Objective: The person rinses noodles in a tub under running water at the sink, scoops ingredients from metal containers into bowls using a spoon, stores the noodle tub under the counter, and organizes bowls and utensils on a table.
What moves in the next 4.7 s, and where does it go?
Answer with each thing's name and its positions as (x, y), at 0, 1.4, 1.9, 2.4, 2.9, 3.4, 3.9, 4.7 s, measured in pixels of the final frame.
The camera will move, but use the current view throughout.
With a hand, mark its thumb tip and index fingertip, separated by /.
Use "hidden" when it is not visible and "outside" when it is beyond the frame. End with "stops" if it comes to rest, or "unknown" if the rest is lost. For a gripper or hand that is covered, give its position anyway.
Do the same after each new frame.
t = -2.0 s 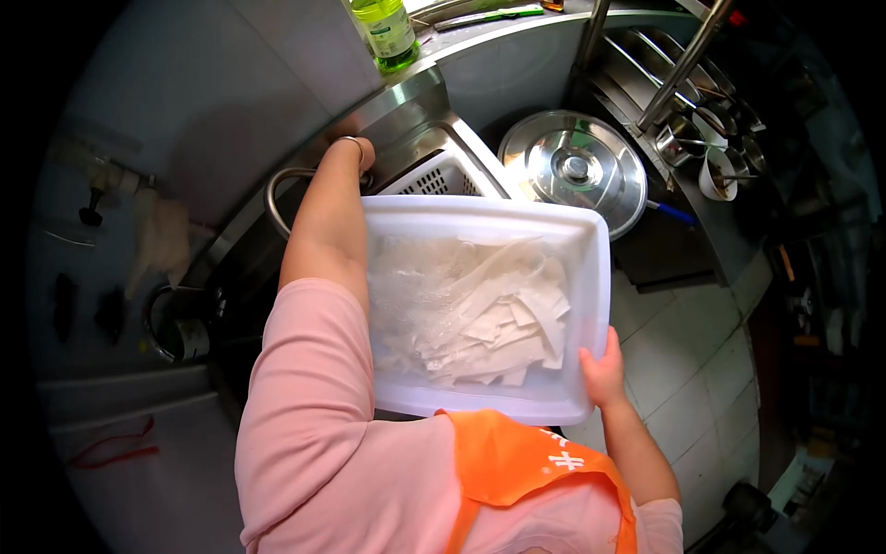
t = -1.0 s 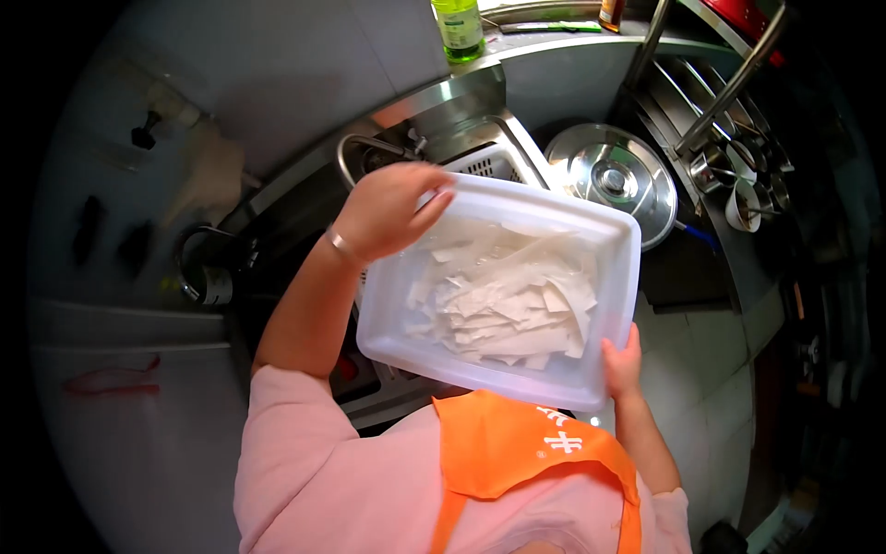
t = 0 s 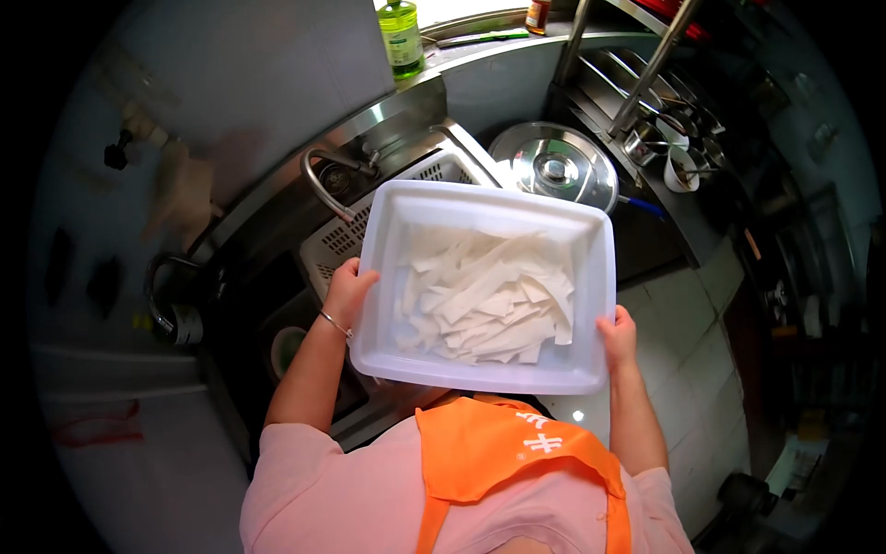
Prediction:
white plastic tub of noodles: (485, 288) (780, 421) (780, 498) (766, 541) outside outside stops
left hand: (377, 270)/(378, 266) (815, 370)/(813, 369) (816, 462)/(816, 460) (802, 518)/(801, 517) unknown
right hand: (598, 315)/(599, 309) (775, 483)/(774, 484) (769, 541)/(767, 542) outside outside outside outside outside

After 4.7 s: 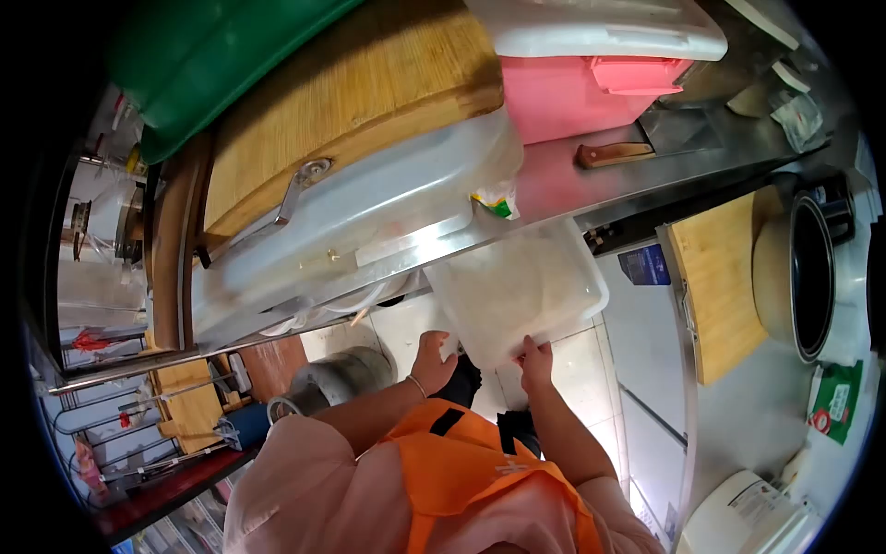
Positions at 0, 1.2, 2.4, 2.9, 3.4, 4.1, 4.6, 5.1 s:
white plastic tub of noodles: (518, 288) (535, 223) stops
large white bucket: (748, 518) (748, 518) (748, 518) (748, 518) (748, 518) (748, 518) (748, 518) (801, 505)
left hand: (451, 351)/(444, 331) (511, 360)/(505, 353) outside outside outside outside unknown
right hand: (528, 333)/(528, 331) (611, 375)/(611, 375) outside outside outside outside outside outside

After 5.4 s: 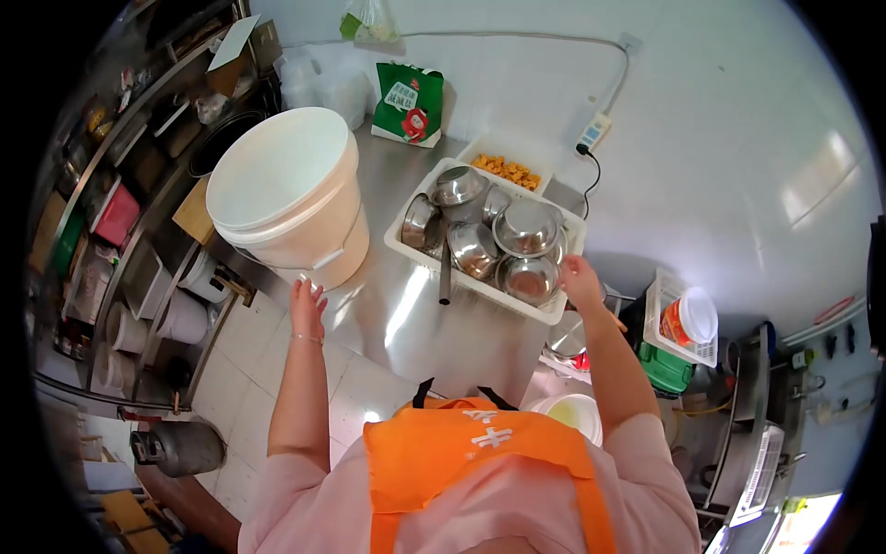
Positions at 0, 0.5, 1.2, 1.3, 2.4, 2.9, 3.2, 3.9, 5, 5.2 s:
steel bowl: (526, 227) (519, 232) (471, 242) (471, 247) (468, 310) (462, 321) (467, 326) (386, 327) hidden hidden
steel bowl: (473, 249) (473, 249) (477, 257) (476, 257) (472, 314) (467, 324) (472, 329) (393, 328) hidden hidden
steel bowl: (527, 278) (527, 278) (531, 276) (530, 278) (467, 304) (460, 317) (461, 326) (381, 325) hidden hidden
steel bowl: hidden hidden (558, 233) (558, 233) (546, 248) (532, 251) (501, 288) (395, 320) hidden hidden
steel bowl: hidden hidden hidden hidden (506, 242) (506, 242) (506, 242) (469, 255) (477, 358) (477, 358)
left hand: (307, 276)/(302, 277) (403, 332)/(403, 327) (468, 232)/(463, 231) (467, 230)/(466, 230) (454, 282)/(464, 283) (448, 296)/(463, 296) (461, 288)/(480, 289) (399, 349)/(396, 345) (441, 361)/(447, 367) (419, 345)/(416, 341)
right hand: (561, 263)/(563, 258) (555, 240)/(554, 238) (570, 255)/(574, 246) (572, 260)/(576, 252) (575, 241)/(578, 242) (555, 252)/(550, 259) (549, 270)/(542, 279) (479, 264)/(486, 263) (519, 329)/(525, 331) (561, 252)/(563, 240)

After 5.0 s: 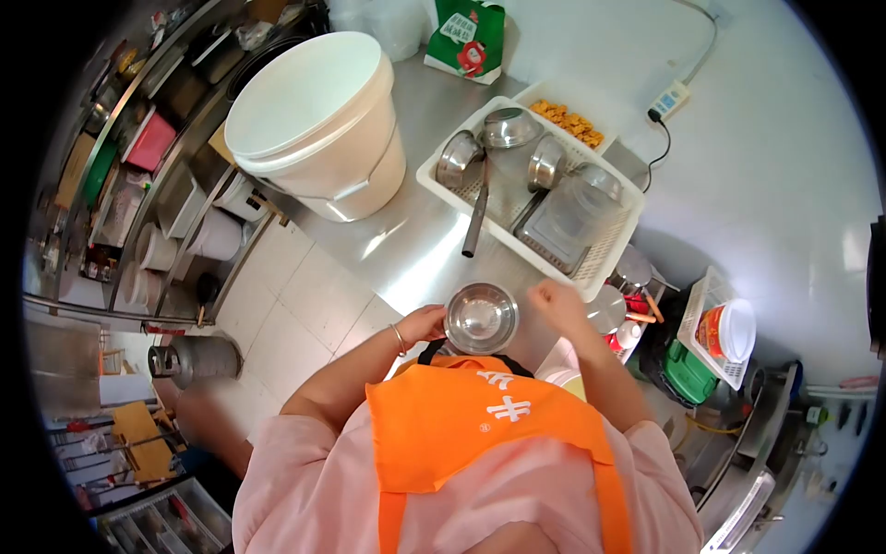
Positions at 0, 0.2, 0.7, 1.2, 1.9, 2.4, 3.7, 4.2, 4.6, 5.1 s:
steel bowl: (595, 187) (587, 183) (600, 156) (506, 305) hidden hidden hidden hidden hidden hidden
steel bowl: (458, 159) (458, 159) (454, 148) (455, 133) (487, 309) (486, 295) hidden hidden hidden hidden
steel bowl: (545, 162) (545, 162) (545, 162) (545, 162) (545, 162) (539, 156) (499, 296) hidden hidden hidden
steel bowl: (508, 129) (508, 129) (508, 129) (508, 129) (508, 129) (508, 129) (451, 117) (489, 307) (479, 301) (479, 301)
long-handled dark ladle: (480, 205) (480, 205) (480, 205) (480, 205) (480, 205) (480, 205) (480, 205) (480, 205) (480, 205) (469, 179)
clear round plastic container: (572, 212) (572, 212) (572, 212) (572, 212) (572, 212) (572, 212) (572, 212) (572, 212) (572, 212) (569, 194)
left hand: (445, 304)/(452, 312) (426, 283)/(426, 279) (439, 154)/(428, 138) (443, 145)/(439, 142) (462, 339)/(469, 330) (436, 230)/(433, 225) (409, 116)/(408, 125) (450, 286)/(449, 294) (436, 283)/(432, 279) (454, 226)/(455, 239)
right hand: (534, 286)/(541, 289) (597, 209)/(602, 196) (618, 179)/(622, 175) (547, 298)/(553, 302) (546, 305)/(548, 302) (530, 172)/(535, 174) (533, 285)/(538, 293) (548, 289)/(551, 287) (578, 236)/(598, 216) (565, 181)/(597, 160)

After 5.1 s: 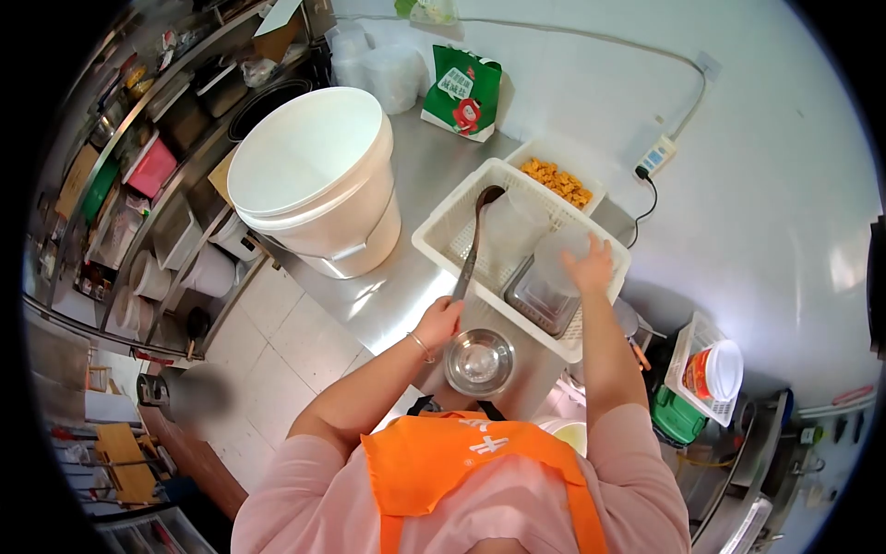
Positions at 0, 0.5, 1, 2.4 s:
long-handled dark ladle: (473, 249) (441, 234) (441, 227) (454, 229)
clear round plastic container: (565, 259) (515, 222) (489, 242) (567, 275)
clear round plastic container: (514, 224) (514, 224) (476, 244) (556, 282)
left hand: (461, 297)/(460, 309) (395, 250)/(401, 255) (382, 245)/(389, 245) (393, 255)/(393, 267)
right hand: (564, 252)/(595, 230) (511, 217)/(528, 196) (499, 222)/(521, 216) (604, 275)/(591, 263)

